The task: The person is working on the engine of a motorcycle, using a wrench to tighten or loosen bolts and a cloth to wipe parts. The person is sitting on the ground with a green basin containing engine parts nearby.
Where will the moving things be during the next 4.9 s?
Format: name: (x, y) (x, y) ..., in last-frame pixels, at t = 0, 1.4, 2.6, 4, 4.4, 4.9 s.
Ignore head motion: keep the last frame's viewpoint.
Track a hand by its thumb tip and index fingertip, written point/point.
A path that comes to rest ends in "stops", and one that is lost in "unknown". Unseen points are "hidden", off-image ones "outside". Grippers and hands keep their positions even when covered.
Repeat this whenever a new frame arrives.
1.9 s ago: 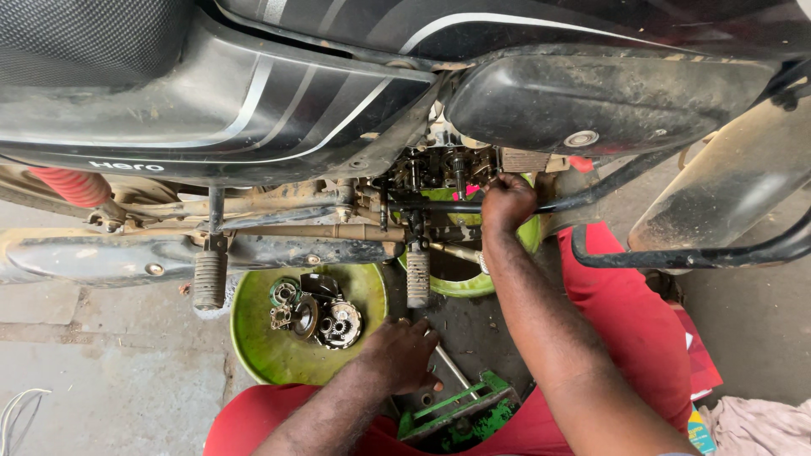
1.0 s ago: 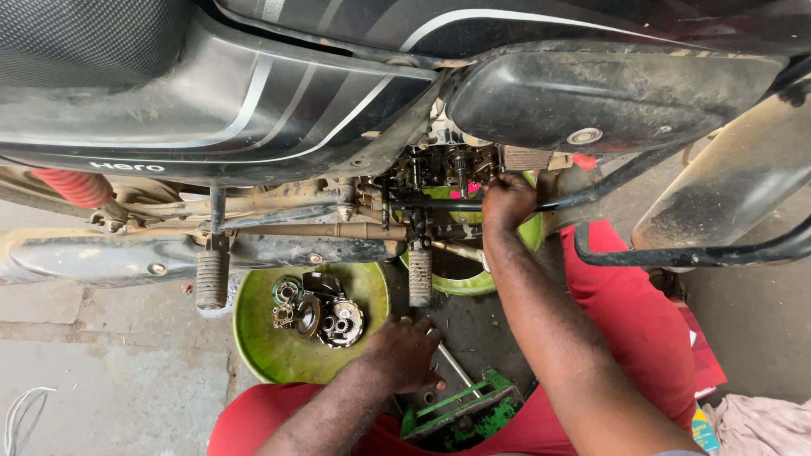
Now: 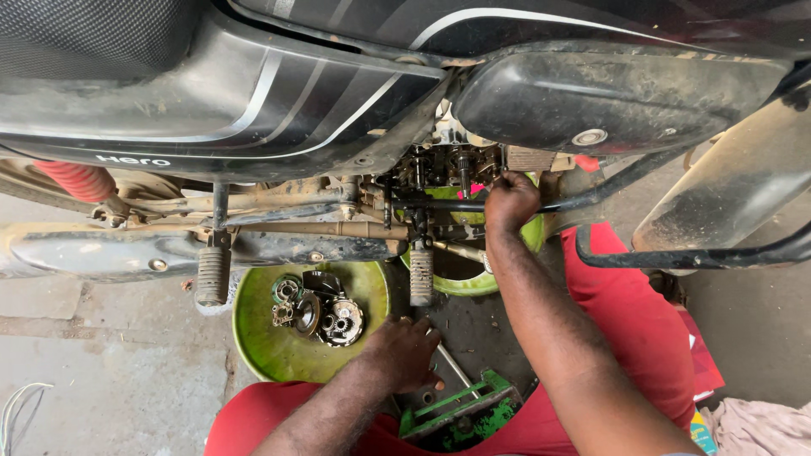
right hand: (499, 180)/(500, 174) (501, 177)/(501, 171) (498, 179)/(497, 172) (495, 178)/(496, 172) (497, 181)/(500, 174) (513, 179)/(517, 176)

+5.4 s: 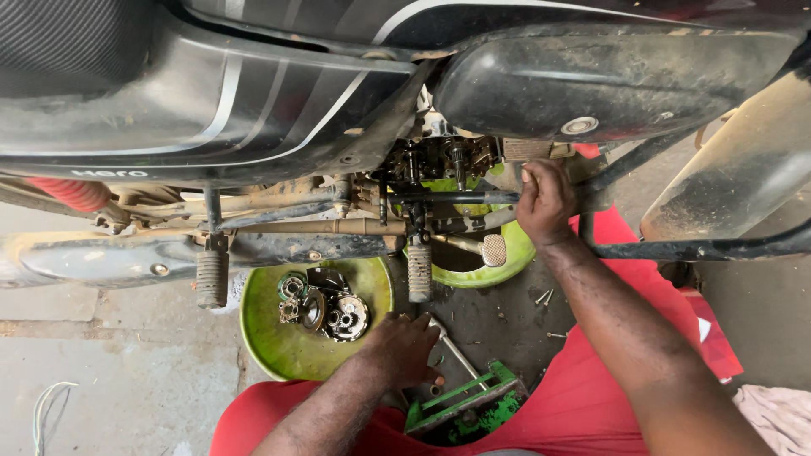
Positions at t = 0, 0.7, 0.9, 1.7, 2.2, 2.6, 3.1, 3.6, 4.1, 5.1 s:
pink-handled utility knife: hidden hidden hidden hidden (544, 179) (527, 169) (529, 163) stops
right hand: (529, 171)/(529, 167) (516, 186)/(509, 172) (513, 185)/(508, 176) (505, 176)/(503, 176) (502, 182)/(498, 177) (508, 186)/(503, 181) (510, 179)/(505, 169) (503, 182)/(500, 173) (518, 190)/(511, 177) (501, 177)/(500, 177)

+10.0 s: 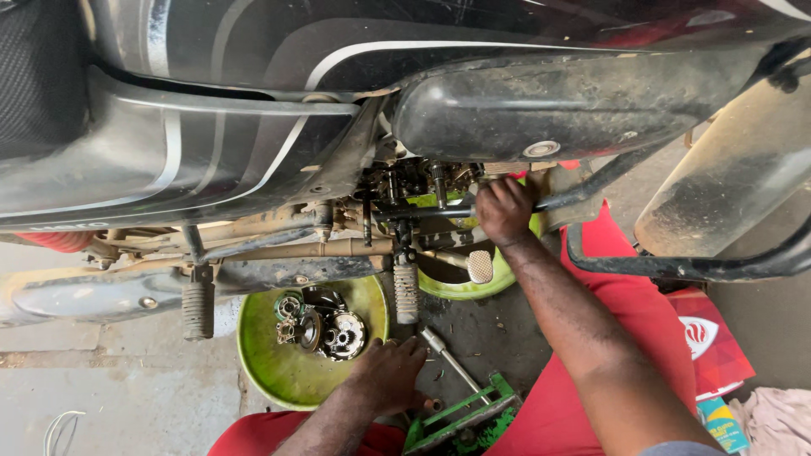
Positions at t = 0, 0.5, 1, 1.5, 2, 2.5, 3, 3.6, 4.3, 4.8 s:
pink-handled utility knife: (517, 176) (514, 176) (515, 174) (506, 176) (502, 177) (505, 177) (502, 174) (508, 175) (496, 176) (499, 185)
left hand: (432, 410)/(422, 348) (433, 410)/(422, 350) (434, 409)/(421, 353) (432, 410)/(422, 348) (431, 410)/(421, 352) (433, 410)/(422, 351) (433, 406)/(424, 350) (434, 405)/(424, 348) (432, 405)/(420, 351) (434, 387)/(416, 355)
right hand: (484, 190)/(485, 197) (478, 190)/(479, 196) (483, 188)/(483, 193) (472, 198)/(473, 195) (474, 194)/(476, 199) (476, 196)/(477, 195) (472, 201)/(472, 195) (481, 189)/(479, 187) (471, 194)/(473, 199) (475, 210)/(473, 204)

